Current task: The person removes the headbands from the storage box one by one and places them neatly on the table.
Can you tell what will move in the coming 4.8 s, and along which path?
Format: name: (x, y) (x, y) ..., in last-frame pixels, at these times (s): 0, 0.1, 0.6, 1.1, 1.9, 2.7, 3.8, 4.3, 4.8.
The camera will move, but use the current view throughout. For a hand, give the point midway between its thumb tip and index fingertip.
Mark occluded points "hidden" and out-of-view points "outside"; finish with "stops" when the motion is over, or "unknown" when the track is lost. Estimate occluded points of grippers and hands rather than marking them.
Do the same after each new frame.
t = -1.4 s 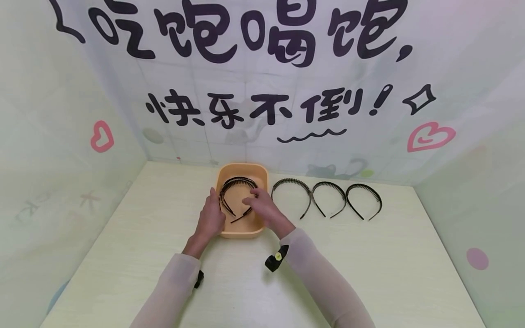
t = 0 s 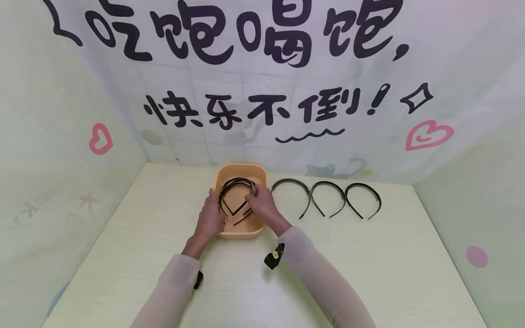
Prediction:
black toothed headband: (236, 196) (236, 196) (236, 197) (241, 195) (246, 173) (244, 163) (272, 194) (283, 208) (288, 220)
right hand: (242, 196) (241, 196) (242, 193) (245, 192) (253, 179) (255, 171) (279, 192) (289, 204) (296, 215)

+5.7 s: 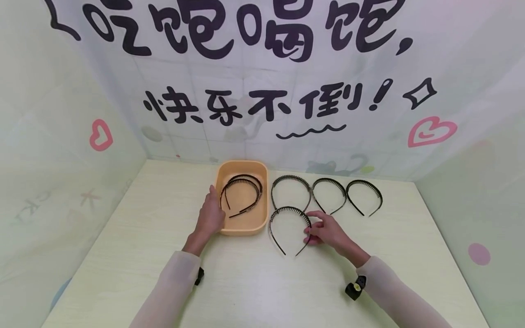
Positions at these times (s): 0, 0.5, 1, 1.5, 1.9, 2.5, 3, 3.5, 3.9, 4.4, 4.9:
right hand: (300, 222) (299, 225) (300, 227) (301, 232) (301, 230) (303, 230) (292, 207) (265, 193) (249, 191) (244, 190) (244, 191)

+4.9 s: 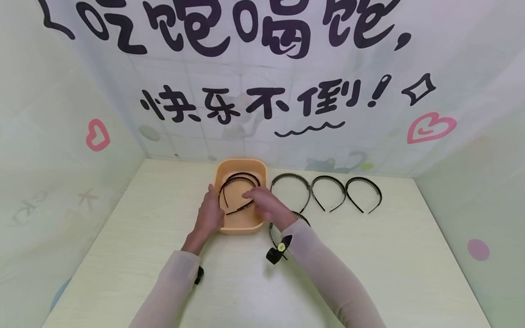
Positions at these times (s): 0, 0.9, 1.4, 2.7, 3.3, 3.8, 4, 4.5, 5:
black toothed headband: (238, 196) (236, 192) (237, 192) (264, 196) (290, 207) (307, 217) (313, 219) (325, 227) (330, 230)
right hand: (243, 190) (245, 184) (241, 185) (272, 183) (298, 194) (314, 203) (320, 207) (332, 214) (339, 219)

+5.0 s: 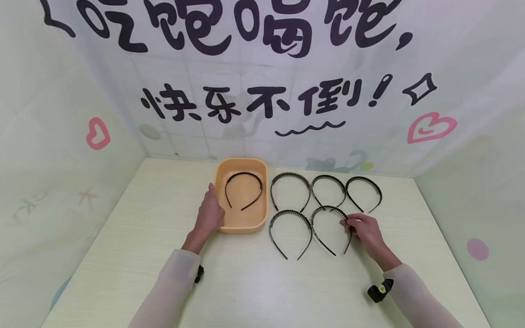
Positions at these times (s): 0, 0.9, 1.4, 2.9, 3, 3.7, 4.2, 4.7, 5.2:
right hand: (339, 219) (344, 225) (345, 226) (307, 200) (298, 197) (247, 190) (244, 186) (243, 184) (243, 180)

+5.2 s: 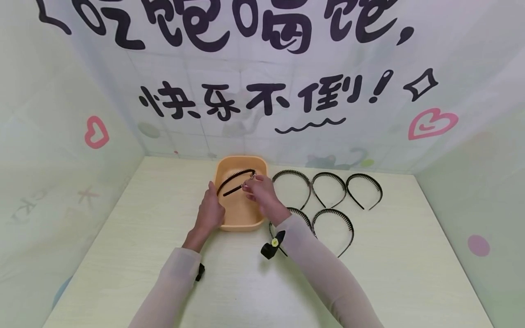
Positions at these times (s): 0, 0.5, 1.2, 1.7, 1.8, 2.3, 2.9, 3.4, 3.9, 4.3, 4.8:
black headband: (236, 184) (239, 189) (240, 190) (242, 188) (244, 187) (260, 191) (282, 194) (305, 199) (330, 210) (349, 216) (367, 223)
right hand: (243, 178) (242, 180) (247, 184) (253, 182) (255, 182) (271, 185) (294, 189) (317, 195) (342, 204) (361, 212) (378, 219)

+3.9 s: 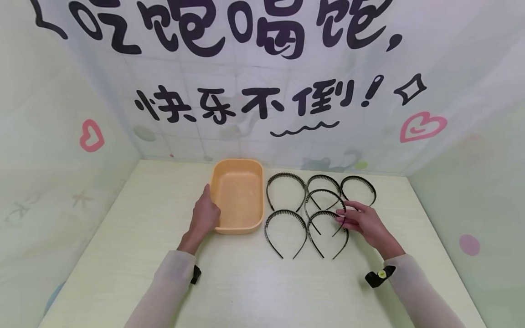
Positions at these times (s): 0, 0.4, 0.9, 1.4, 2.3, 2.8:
black headband: (325, 211) (344, 217) (361, 224) (371, 229) (368, 235) (368, 236)
right hand: (337, 205) (355, 213) (371, 220) (380, 225) stops

